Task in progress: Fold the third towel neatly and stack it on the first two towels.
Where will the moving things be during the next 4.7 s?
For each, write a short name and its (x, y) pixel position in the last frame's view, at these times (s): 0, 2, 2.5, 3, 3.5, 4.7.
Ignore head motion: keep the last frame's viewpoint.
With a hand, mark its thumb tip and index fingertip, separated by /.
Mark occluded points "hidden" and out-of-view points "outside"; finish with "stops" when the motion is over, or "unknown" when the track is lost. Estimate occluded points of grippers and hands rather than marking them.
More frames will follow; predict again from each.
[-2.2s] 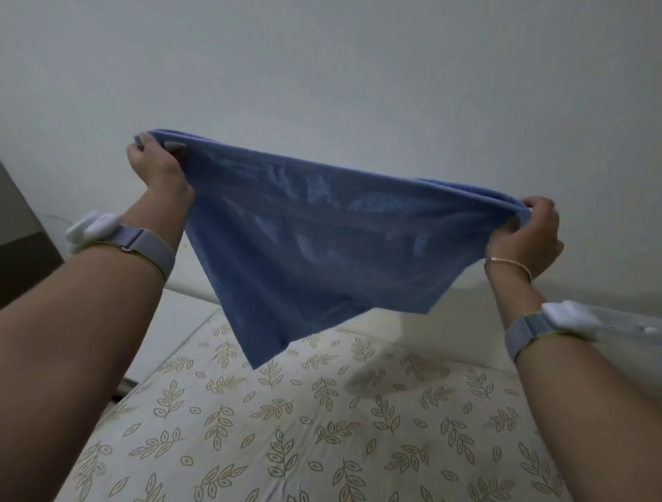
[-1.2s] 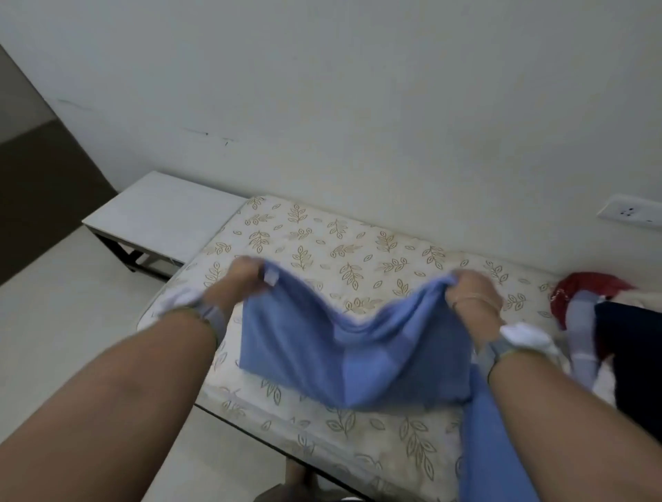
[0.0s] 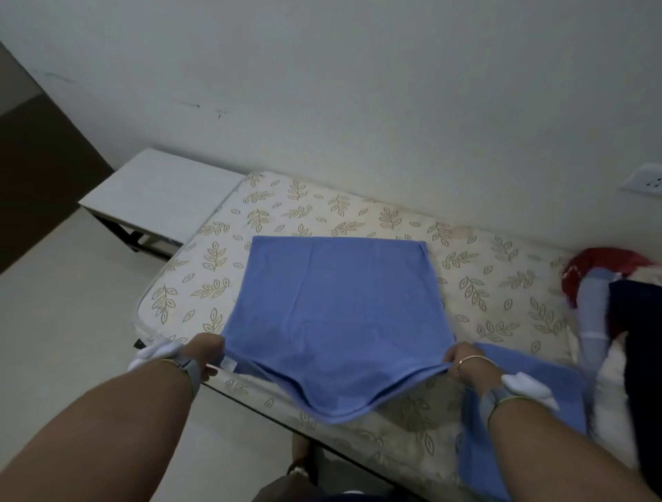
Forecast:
blue towel: (339, 321) (343, 366) (343, 366) (341, 361) (347, 346) (341, 332)
left hand: (219, 349)/(216, 359) (235, 389)/(234, 390) (350, 292)/(341, 270) (367, 295)/(340, 264) (369, 293)/(340, 266) (368, 295)/(342, 271)
right hand: (455, 372)/(448, 371) (412, 374)/(411, 367) (388, 299)/(388, 289) (402, 249)/(404, 248) (411, 246)/(413, 248) (414, 345)/(436, 338)

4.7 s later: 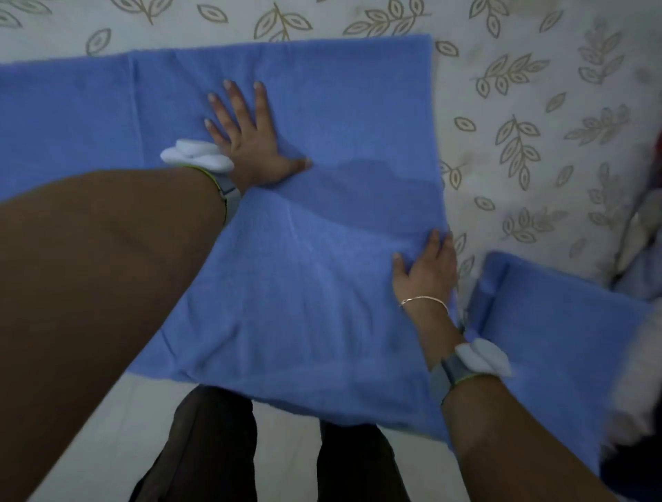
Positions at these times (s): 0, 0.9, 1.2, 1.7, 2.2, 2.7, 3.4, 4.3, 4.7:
blue towel: (264, 233) (241, 242) (231, 255) (223, 264) (227, 253) (240, 247) (232, 236) (229, 168) (242, 162)
left hand: (318, 157)/(258, 92) (346, 409)/(343, 381) (362, 401)/(358, 380) (378, 402)/(376, 376) (271, 378)/(280, 370) (224, 388)/(238, 369) (65, 416)/(85, 408) outside outside
right hand: (397, 256)/(434, 237) (391, 381)/(393, 370) (396, 340)/(392, 346) (383, 348)/(384, 352) (438, 362)/(437, 376) (472, 335)/(466, 340) (472, 340)/(466, 332) (412, 45)/(423, 51) (405, 37)/(407, 48)

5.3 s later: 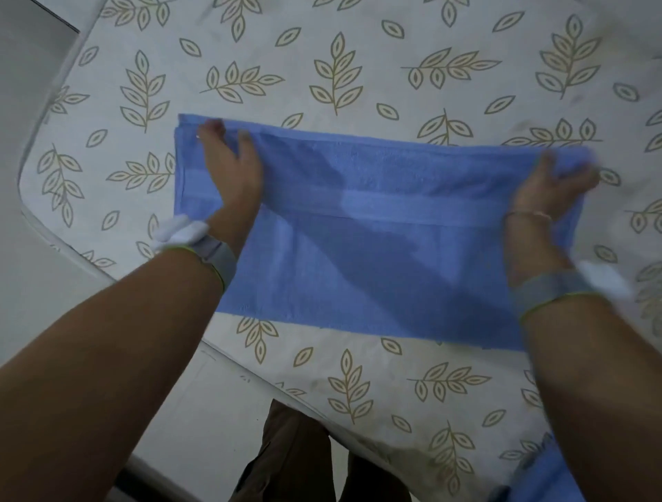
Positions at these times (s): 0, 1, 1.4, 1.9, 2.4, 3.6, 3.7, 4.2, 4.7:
blue towel: (374, 236) (370, 231) (370, 231) (346, 228) (378, 269) (429, 236) stops
left hand: (252, 143)/(238, 133) (386, 271)/(380, 227) (271, 221)/(256, 185) (196, 230)/(168, 233) (238, 268)/(225, 214) (385, 297)/(389, 277) (364, 276)/(370, 254) (345, 162)/(325, 127) (341, 260)/(317, 220)
right hand: (535, 160)/(562, 166) (385, 276)/(407, 244) (377, 272)/(405, 243) (381, 271)/(412, 243) (340, 251)/(346, 240) (381, 217)/(380, 209) (372, 221)/(375, 215) (367, 225)/(379, 211) (366, 227)/(378, 212)

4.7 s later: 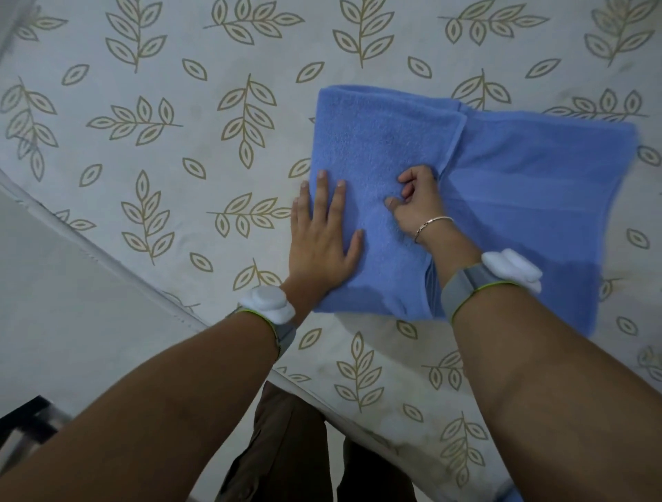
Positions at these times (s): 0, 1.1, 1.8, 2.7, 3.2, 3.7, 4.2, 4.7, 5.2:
blue towel: (465, 207) (364, 275) (391, 261) (393, 263) (393, 263) (417, 346) outside outside outside
left hand: (358, 232)/(334, 186) (374, 303)/(336, 225) (460, 293)/(448, 258) (377, 217)/(367, 178) (376, 228)/(358, 187) (390, 362)/(369, 333) outside outside outside/(580, 458)
right hand: (386, 199)/(401, 181) (395, 266)/(366, 276) (459, 254)/(465, 236) (414, 203)/(443, 165) (406, 310)/(456, 288) (450, 404)/(464, 390) outside outside outside

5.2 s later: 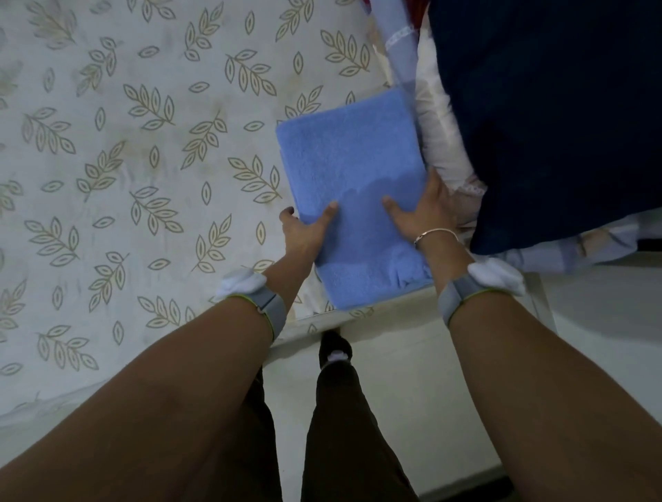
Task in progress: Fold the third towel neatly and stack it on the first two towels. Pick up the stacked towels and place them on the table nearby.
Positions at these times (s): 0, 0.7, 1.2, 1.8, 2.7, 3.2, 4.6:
blue towel: (359, 199) (360, 196) (268, 235) outside hidden hidden hidden
pair of folded blue towels: hidden hidden hidden (138, 372) outside outside outside
left hand: (336, 202)/(295, 211) (333, 207)/(311, 216) (237, 244)/(230, 242) outside unknown
right hand: (382, 198)/(430, 172) (380, 201)/(395, 204) (286, 239)/(316, 243) outside/(18, 260) unknown

